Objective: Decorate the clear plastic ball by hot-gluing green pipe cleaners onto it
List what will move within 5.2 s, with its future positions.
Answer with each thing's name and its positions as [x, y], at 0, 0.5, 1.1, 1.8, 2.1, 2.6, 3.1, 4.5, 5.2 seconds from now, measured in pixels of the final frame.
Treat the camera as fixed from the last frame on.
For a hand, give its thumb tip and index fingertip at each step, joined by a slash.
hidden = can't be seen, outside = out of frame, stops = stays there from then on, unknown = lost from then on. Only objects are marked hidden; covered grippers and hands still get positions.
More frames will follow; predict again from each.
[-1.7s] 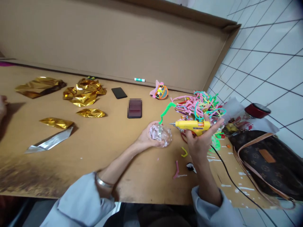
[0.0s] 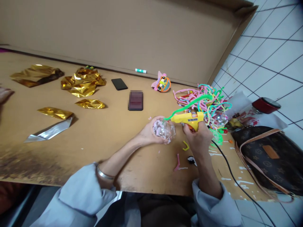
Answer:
green pipe cleaner: [187, 106] [185, 109] [191, 117] [189, 114] [190, 112] [190, 110] [192, 113] [191, 114] [195, 114]

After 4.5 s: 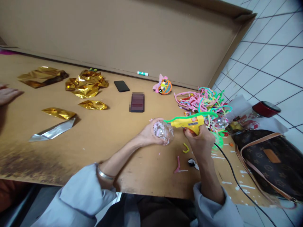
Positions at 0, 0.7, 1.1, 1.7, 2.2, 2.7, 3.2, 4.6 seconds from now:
green pipe cleaner: [191, 116] [195, 117] [195, 125] [192, 116] [195, 120] [197, 122] [194, 119] [197, 124]

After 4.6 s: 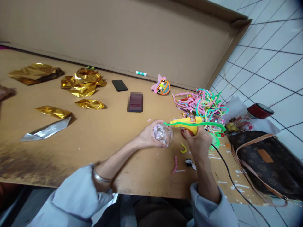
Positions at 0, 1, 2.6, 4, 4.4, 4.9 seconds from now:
clear plastic ball: [163, 134] [156, 125] hidden hidden [160, 130] [159, 130]
green pipe cleaner: [195, 124] [175, 100] [183, 131] [184, 139] [182, 144] [179, 145]
left hand: [166, 147]/[164, 124] [162, 134]/[155, 116] unknown
right hand: [187, 129]/[192, 133] [187, 130]/[188, 129] [175, 126]/[173, 130] [173, 131]/[165, 129] [172, 135]/[164, 133] [170, 135]/[163, 134]

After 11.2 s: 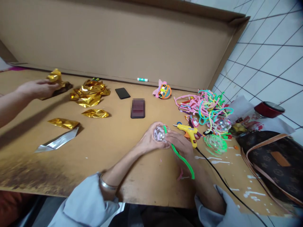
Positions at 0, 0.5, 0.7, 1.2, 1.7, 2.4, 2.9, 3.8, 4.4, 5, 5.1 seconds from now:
green pipe cleaner: [178, 154] [176, 158] [176, 157] [173, 160] [178, 156] [180, 154] [180, 155] [181, 156] [179, 156] [180, 149] [178, 148]
left hand: [168, 147]/[165, 128] [168, 146]/[165, 128] [168, 146]/[164, 127] [167, 147]/[165, 127] [167, 146]/[165, 127] [168, 146]/[163, 126] [169, 147]/[162, 121] [168, 146]/[165, 127] stops
right hand: [171, 142]/[162, 140] [170, 143]/[163, 140] [170, 142]/[164, 139] [169, 142]/[162, 138] [168, 139]/[161, 134] [168, 139]/[163, 136] [166, 139]/[161, 136] [168, 139]/[162, 136] [167, 141]/[162, 134] [162, 145]/[165, 126] [161, 146]/[165, 126]

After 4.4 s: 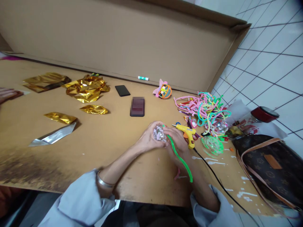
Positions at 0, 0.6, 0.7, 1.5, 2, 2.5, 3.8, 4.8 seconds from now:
green pipe cleaner: [178, 155] [178, 149] [177, 148] [177, 150] [177, 149] [180, 148] [163, 128] [171, 120]
left hand: [166, 145]/[164, 127] [167, 142]/[163, 126] [167, 142]/[163, 126] [169, 147]/[163, 125] [167, 145]/[163, 125] [168, 142]/[165, 127] [167, 141]/[164, 125] [165, 138]/[161, 124]
right hand: [166, 140]/[161, 133] [160, 144]/[164, 125] [160, 144]/[165, 125] [161, 144]/[165, 126] [162, 144]/[164, 126] [162, 144]/[165, 125] [172, 130]/[168, 126] [184, 134]/[191, 136]

